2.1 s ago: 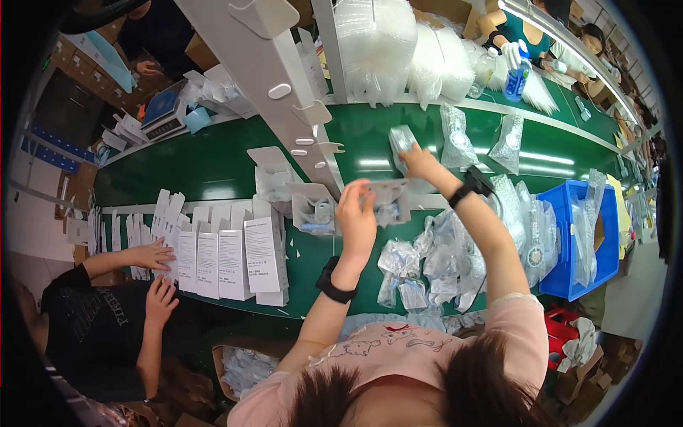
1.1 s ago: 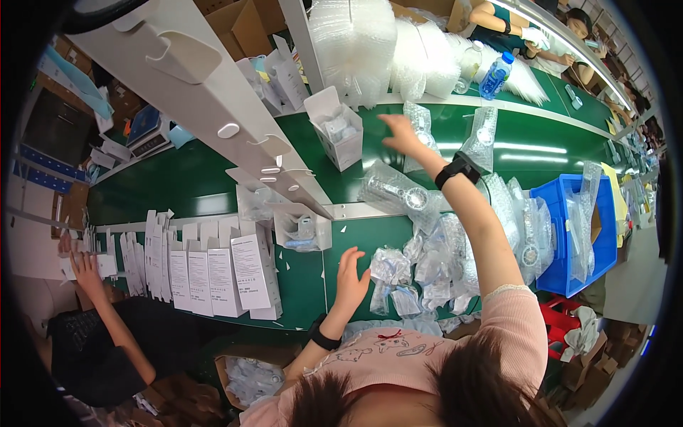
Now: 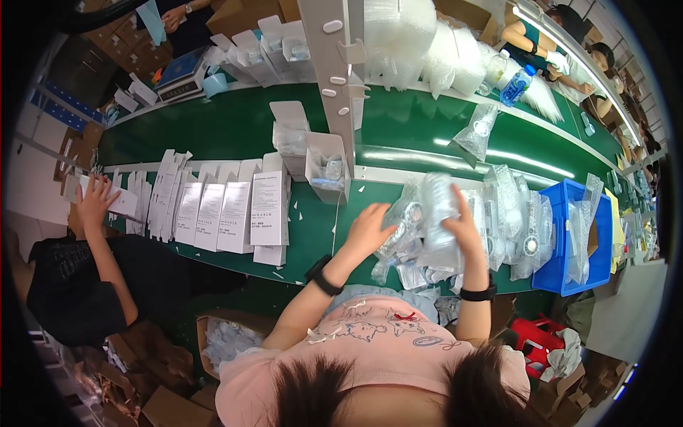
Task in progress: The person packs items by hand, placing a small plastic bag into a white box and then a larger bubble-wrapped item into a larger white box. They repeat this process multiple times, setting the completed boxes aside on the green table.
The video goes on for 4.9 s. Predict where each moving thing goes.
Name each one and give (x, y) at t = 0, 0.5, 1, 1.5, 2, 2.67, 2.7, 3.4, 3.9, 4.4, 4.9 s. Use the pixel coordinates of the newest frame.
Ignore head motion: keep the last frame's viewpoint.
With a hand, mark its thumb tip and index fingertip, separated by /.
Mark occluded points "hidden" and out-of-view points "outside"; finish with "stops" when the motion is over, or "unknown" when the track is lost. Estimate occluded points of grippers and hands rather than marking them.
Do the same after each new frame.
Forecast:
white carton: (327, 171) (327, 170) (438, 166) (407, 79) (315, 98) stops
white carton: (290, 133) (290, 133) (265, 123) (255, 109) (223, 111) stops
white carton: (268, 205) (268, 205) (270, 190) (284, 152) (271, 152) (274, 236) (285, 245) (329, 250) (307, 218) (361, 209) (358, 200)
bubble-wrapped handheld fan: (440, 219) (431, 232) stops
bubble-wrapped handheld fan: (477, 131) (477, 131) (477, 131) (477, 131) (445, 126) (365, 210) (359, 213) (356, 227) (350, 232) (403, 171) (379, 186)
left hand: (394, 225)/(385, 200) (265, 131)/(250, 124) (241, 121)/(247, 120) (237, 115)/(230, 116) (266, 143)/(247, 128) (268, 238)/(228, 205) (284, 243)/(249, 213) (329, 260)/(298, 228) (313, 243)/(283, 209) (371, 231)/(337, 200) (376, 225)/(346, 202)
right hand: (444, 225)/(449, 188) (336, 200)/(339, 166) (438, 183)/(444, 167) (400, 108)/(402, 94) (427, 127)/(443, 112) (358, 236)/(362, 203) (356, 238)/(359, 206) (344, 267)/(339, 222) (343, 229)/(347, 195) (410, 179)/(452, 168) (378, 201)/(391, 181)

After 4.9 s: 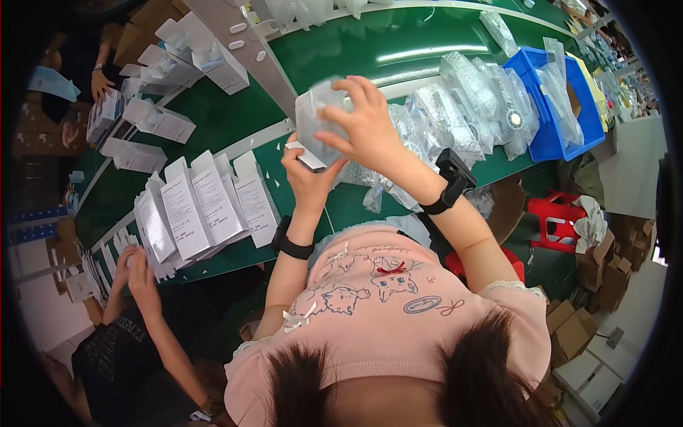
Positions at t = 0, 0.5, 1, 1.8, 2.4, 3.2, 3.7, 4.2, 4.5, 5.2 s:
white carton: (317, 144) (299, 163) (301, 160) (307, 165) (298, 165) (299, 164) (298, 163) (321, 151) (345, 24) (295, 18)
white carton: (256, 205) (256, 205) (256, 205) (256, 205) (256, 205) (256, 205) (256, 205) (256, 205) (277, 173) (323, 185)
bubble-wrapped handheld fan: (323, 117) (301, 166) (298, 169) (310, 167) hidden hidden hidden hidden hidden hidden
small plastic accessory bag: hidden hidden (399, 185) (343, 167) (310, 174) (309, 171) (308, 162) (330, 156) hidden hidden
left hand: (343, 158)/(300, 150) (323, 184)/(279, 177) (320, 181)/(309, 169) (303, 170)/(292, 173) (299, 164)/(288, 169) (300, 164)/(289, 170) (298, 164)/(288, 171) (305, 165)/(290, 158) (305, 201)/(289, 173) (331, 195)/(310, 170)
right hand: (330, 132)/(332, 106) (402, 203)/(387, 189) (409, 197)/(400, 194) (347, 146)/(332, 149) (329, 176)/(314, 173) (336, 189)/(326, 174) (327, 171)/(325, 160) (339, 179)/(334, 117) (351, 51)/(366, 14) (375, 159)/(344, 150)

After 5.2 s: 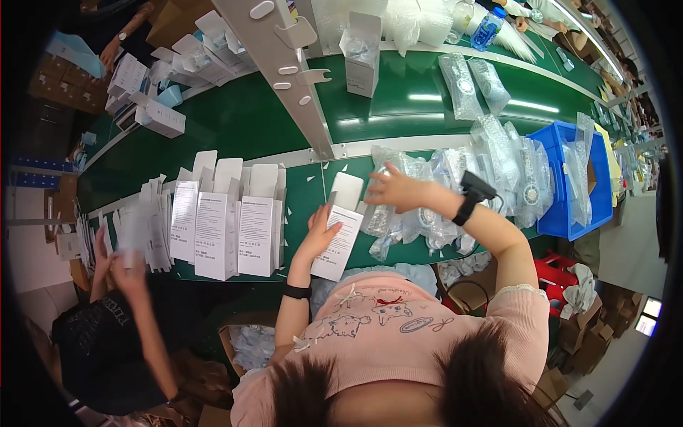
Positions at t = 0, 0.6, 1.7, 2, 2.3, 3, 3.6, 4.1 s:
white carton: (337, 230) (324, 195) (314, 203) (312, 205) (318, 202) (310, 204) (305, 206) (358, 198)
bubble-wrapped handheld fan: (381, 200) (409, 179) (321, 212) (314, 211) (319, 208) hidden hidden (361, 199)
small plastic accessory bag: hidden (385, 243) (386, 228) (363, 214) (305, 214) (293, 198) (316, 203) hidden
left hand: (340, 232)/(324, 202) (331, 222)/(306, 181) (327, 207)/(305, 196) (318, 207)/(309, 209) (318, 197)/(308, 199) (306, 196)/(303, 191) (308, 194)/(302, 195) (339, 187)/(333, 181)
right hand: (391, 207)/(363, 194) (413, 188)/(418, 139) (398, 198)/(392, 191) (397, 198)/(392, 192) (357, 214)/(344, 209) (335, 210)/(325, 200) (333, 222)/(315, 212) (376, 216)/(373, 156)

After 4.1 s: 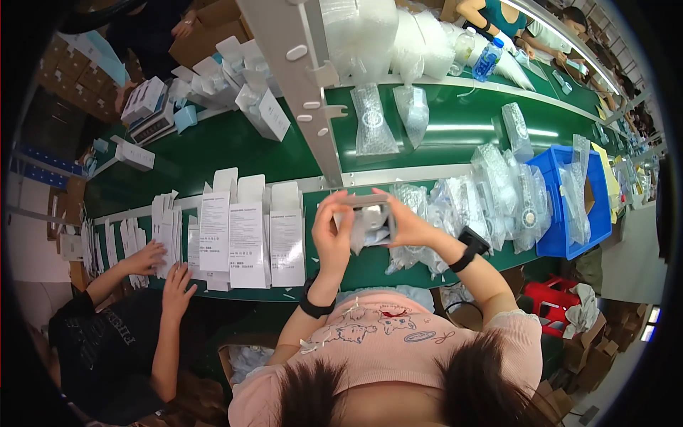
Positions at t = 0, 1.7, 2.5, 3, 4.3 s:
white carton: (368, 219) (438, 124) stops
white carton: (287, 243) (288, 235) (371, 254) (372, 247) (392, 216)
bubble-wrapped handheld fan: (372, 120) (437, 137) (404, 255) (405, 197) (378, 214)
left hand: (349, 213)/(343, 207) (313, 237)/(286, 208) (361, 241)/(345, 205) (366, 242)/(340, 221) (361, 213)/(353, 215)
right hand: (382, 241)/(380, 184) (446, 129)/(430, 117) (399, 240)/(387, 199) (399, 189)/(427, 169) (402, 214)/(394, 207)

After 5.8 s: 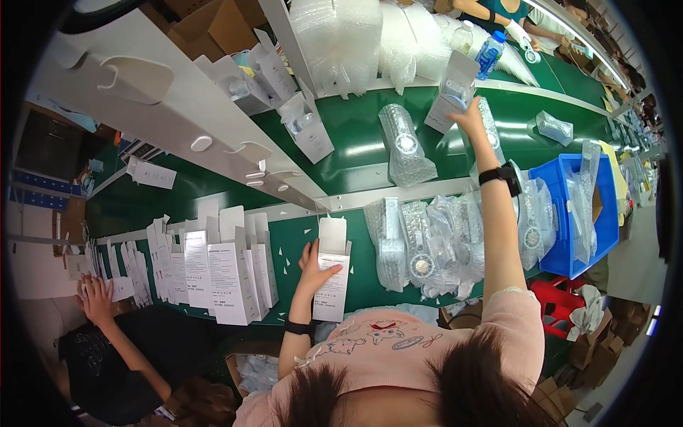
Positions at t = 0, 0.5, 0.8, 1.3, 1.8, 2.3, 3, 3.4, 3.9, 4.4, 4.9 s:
white carton: (452, 94) (436, 130) stops
white carton: (331, 272) (349, 240) (348, 243) (340, 255) (345, 239) (337, 250) (334, 250) (330, 248) (329, 248) (340, 237) (427, 105)
white carton: (229, 278) (229, 278) (229, 278) (229, 278) (229, 278) (229, 278) (229, 278) (229, 278) (229, 278) (293, 297) (333, 265)
bubble-wrapped handheld fan: (406, 144) (390, 162) (379, 268) (385, 314) (365, 266) (350, 282) (331, 295) (318, 300) (329, 284) (342, 267) hidden
small plastic accessory bag: hidden hidden hidden hidden hidden (458, 246) (416, 248) (353, 277) (337, 255) hidden hidden
left hand: (335, 267)/(313, 240) (354, 265)/(343, 229) (360, 255)/(335, 229) (360, 253)/(319, 242) (360, 253)/(325, 248) (341, 261)/(327, 242) (329, 246)/(322, 245) (329, 247)/(323, 244) (325, 251)/(318, 242) (298, 325)/(264, 286) (344, 265)/(315, 234)
right hand: (448, 113)/(468, 94) (385, 139)/(390, 106) (404, 167)/(433, 122) (357, 242)/(373, 198) (387, 251)/(382, 234) (455, 262)/(447, 238) (441, 234)/(434, 228) (349, 263)/(339, 260) (345, 266)/(337, 253) (354, 260)/(347, 232) (426, 119)/(438, 93)

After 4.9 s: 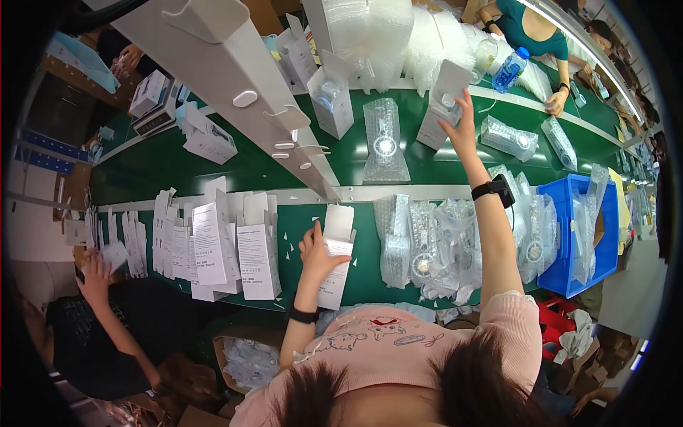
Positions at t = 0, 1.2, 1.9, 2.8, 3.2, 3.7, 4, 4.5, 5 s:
white carton: (443, 107) (340, 125) (340, 125) (340, 125) (340, 125) (340, 125) (340, 125) (340, 125) hidden
white carton: (334, 256) (358, 238) (350, 229) (350, 232) (347, 234) (410, 167) (459, 75) (442, 84) (442, 84)
white carton: (257, 256) (257, 256) (257, 256) (257, 256) (257, 256) (298, 264) (332, 273) (358, 240) (365, 224)
bubble-wrapped handheld fan: (384, 141) (396, 195) (354, 232) (350, 229) (348, 228) hidden hidden hidden hidden
bubble-wrapped handheld fan: (508, 139) (508, 139) (508, 139) (508, 139) (508, 139) (508, 139) (508, 139) (416, 130) (426, 185)
small plastic accessory bag: hidden hidden (445, 212) (350, 243) (352, 240) hidden hidden hidden hidden
left hand: (344, 258)/(319, 224) (374, 249)/(342, 228) (364, 254)/(332, 236) (341, 231)/(334, 226) (330, 240)/(311, 223) (317, 301)/(297, 266) (337, 277)/(312, 243) (359, 267)/(342, 218) (380, 237)/(348, 214)
right hand: (440, 121)/(454, 97) (400, 200)/(450, 156) (442, 194)/(436, 188) (360, 257)/(359, 246) (371, 264)/(359, 244) (414, 190)/(421, 140) (452, 86)/(475, 70) (403, 135)/(389, 106) (442, 151)/(475, 123)

